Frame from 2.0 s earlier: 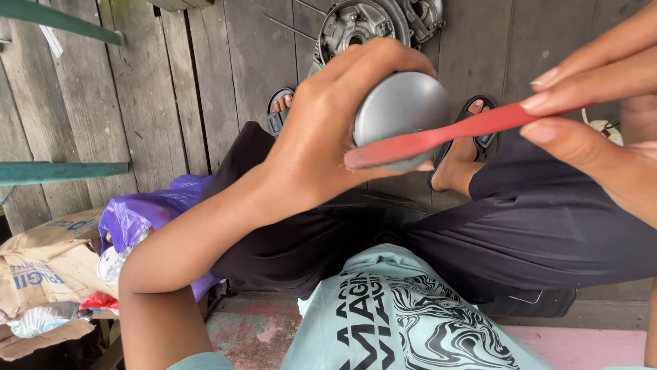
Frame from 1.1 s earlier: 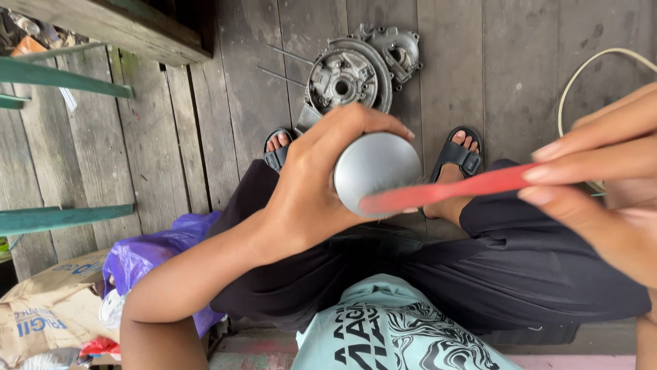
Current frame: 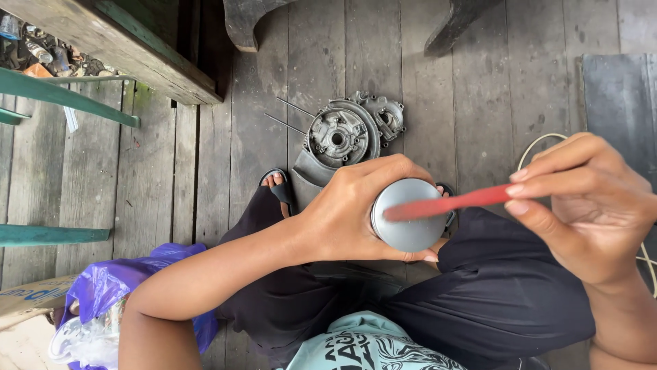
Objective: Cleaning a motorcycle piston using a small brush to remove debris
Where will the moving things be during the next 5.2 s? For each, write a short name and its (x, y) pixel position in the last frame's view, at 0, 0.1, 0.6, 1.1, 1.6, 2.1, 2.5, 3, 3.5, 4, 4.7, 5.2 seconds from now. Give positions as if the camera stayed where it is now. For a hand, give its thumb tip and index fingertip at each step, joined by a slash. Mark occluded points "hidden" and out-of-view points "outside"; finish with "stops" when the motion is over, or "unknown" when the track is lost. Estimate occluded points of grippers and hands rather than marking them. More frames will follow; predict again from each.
small red wire brush: (491, 195) (496, 183) (493, 191) (492, 208) (494, 208) (493, 218) (497, 210) (491, 219) (494, 222) (501, 203) (485, 196) (465, 200)
left hand: (428, 255)/(429, 189) (427, 256)/(425, 189) (427, 262)/(423, 198) (428, 256)/(427, 197) (428, 249)/(423, 191) (430, 256)/(427, 193) (433, 254)/(423, 188) (431, 253)/(423, 190) (432, 251)/(423, 190) (432, 260)/(424, 194) (432, 256)/(423, 189) (430, 247)/(417, 178)
right hand: (507, 203)/(524, 194) (515, 192)/(531, 184) (510, 201)/(525, 192) (513, 216)/(529, 206) (515, 220)/(534, 208) (514, 227)/(527, 216) (516, 220)/(533, 209) (510, 228)/(530, 217) (513, 230)/(533, 220) (517, 212)/(537, 206) (507, 191)/(474, 189) (482, 206)/(477, 215)

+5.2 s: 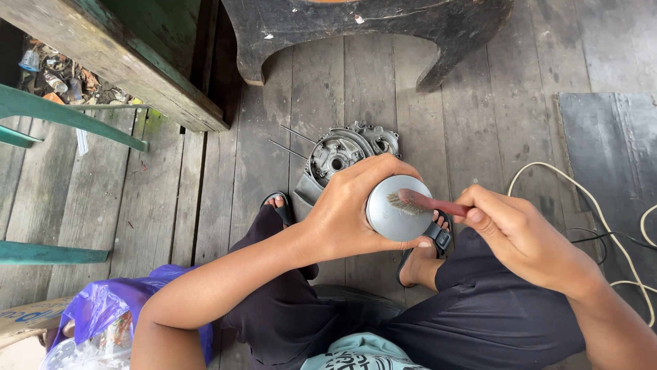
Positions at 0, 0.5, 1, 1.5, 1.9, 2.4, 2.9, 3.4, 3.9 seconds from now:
small red wire brush: (454, 209) (455, 210) (469, 203) (480, 190) (481, 214) (494, 216) (501, 223) (504, 203) (501, 204)
left hand: (425, 243)/(413, 182) (425, 242)/(413, 182) (420, 237)/(411, 182) (425, 241)/(415, 182) (424, 243)/(418, 184) (430, 251)/(417, 188) stops
right hand: (468, 213)/(464, 221) (469, 222)/(457, 217) (515, 211)/(518, 178) (539, 179)/(518, 177) (534, 214)/(516, 205) (554, 208)/(532, 206) (557, 211)/(541, 212) (562, 202)/(549, 201) (564, 199)/(540, 198)

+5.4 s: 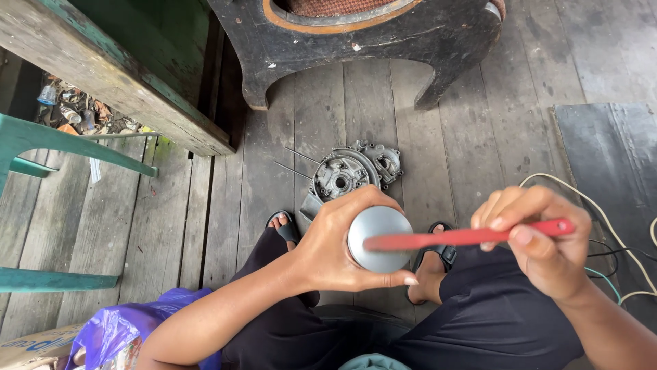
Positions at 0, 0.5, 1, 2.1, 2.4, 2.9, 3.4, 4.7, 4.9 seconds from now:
silver domed metal piston: (381, 239) (389, 249) (394, 240) (395, 236) (393, 235) (395, 238) stops
small red wire brush: (468, 236) (471, 267) (484, 259) (481, 247) (483, 208) (481, 224) (477, 254) (483, 244) (491, 227)
left hand: (411, 279)/(397, 218) (414, 279)/(403, 228) (419, 267)/(407, 221) (419, 266)/(408, 214) (420, 269)/(408, 211) (420, 273)/(411, 217) (428, 283)/(413, 224) stops
right hand: (514, 231)/(502, 227) (511, 256)/(499, 255) (526, 248)/(513, 247) (520, 233)/(511, 234) (529, 204)/(516, 199) (528, 215)/(517, 216) (522, 240)/(511, 241) (531, 233)/(518, 233) (542, 218)/(532, 221)

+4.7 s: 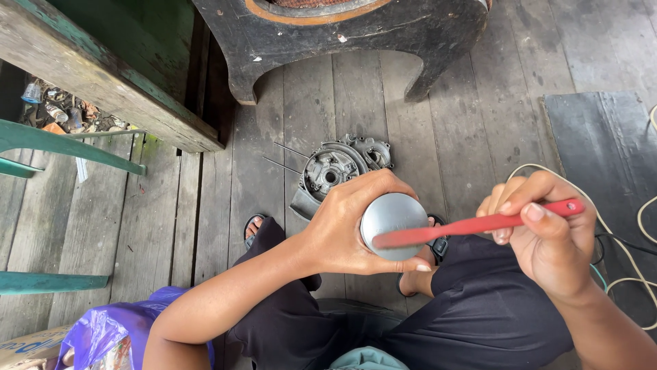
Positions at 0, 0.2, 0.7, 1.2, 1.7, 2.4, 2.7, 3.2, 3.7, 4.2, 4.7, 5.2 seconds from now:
small red wire brush: (478, 224) (486, 208) (479, 232) (492, 211) (494, 202) (486, 232) (484, 220) (483, 228) (484, 215) (487, 198) (486, 202) (484, 221)
right hand: (526, 212)/(513, 212) (536, 197)/(526, 200) (524, 220)/(513, 220) (540, 201)/(533, 204) (541, 191)/(531, 197) (528, 215)/(518, 218) (531, 206)/(520, 210) (529, 214)/(519, 215) (533, 200)/(521, 202) (537, 189)/(526, 191) (534, 192)/(525, 195) (534, 204)/(522, 208)

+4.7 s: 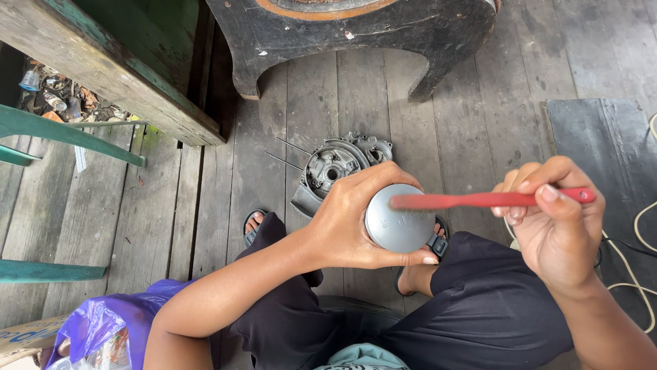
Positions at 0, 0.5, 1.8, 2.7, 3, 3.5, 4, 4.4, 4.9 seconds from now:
small red wire brush: (493, 199) (491, 217) (481, 226) (485, 210) (492, 201) (493, 203) (490, 210) (493, 205) (495, 212)
right hand: (541, 190)/(532, 193) (541, 202)/(530, 205) (532, 212)/(518, 212) (536, 199)/(522, 199) (542, 196)/(532, 192) (543, 197)/(534, 194) (542, 202)/(529, 201) (544, 200)/(534, 196) (548, 207)/(535, 205)

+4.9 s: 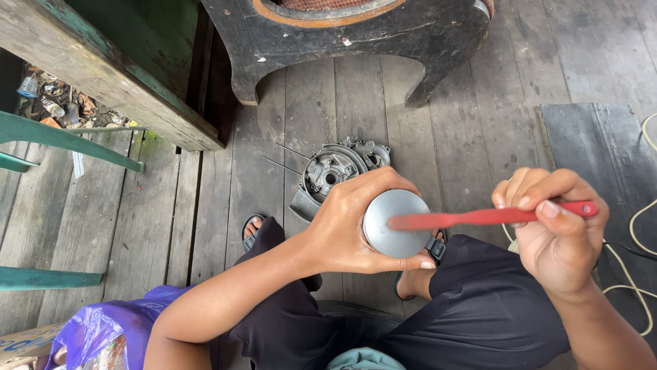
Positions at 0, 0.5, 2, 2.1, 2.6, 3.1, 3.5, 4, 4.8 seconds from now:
right hand: (543, 210)/(531, 209) (539, 205)/(528, 203) (539, 197)/(527, 194) (530, 208)/(520, 207) (527, 209)/(515, 205) (535, 212)/(520, 210) (541, 192)/(523, 198) (536, 198)/(517, 208) (542, 197)/(520, 201)

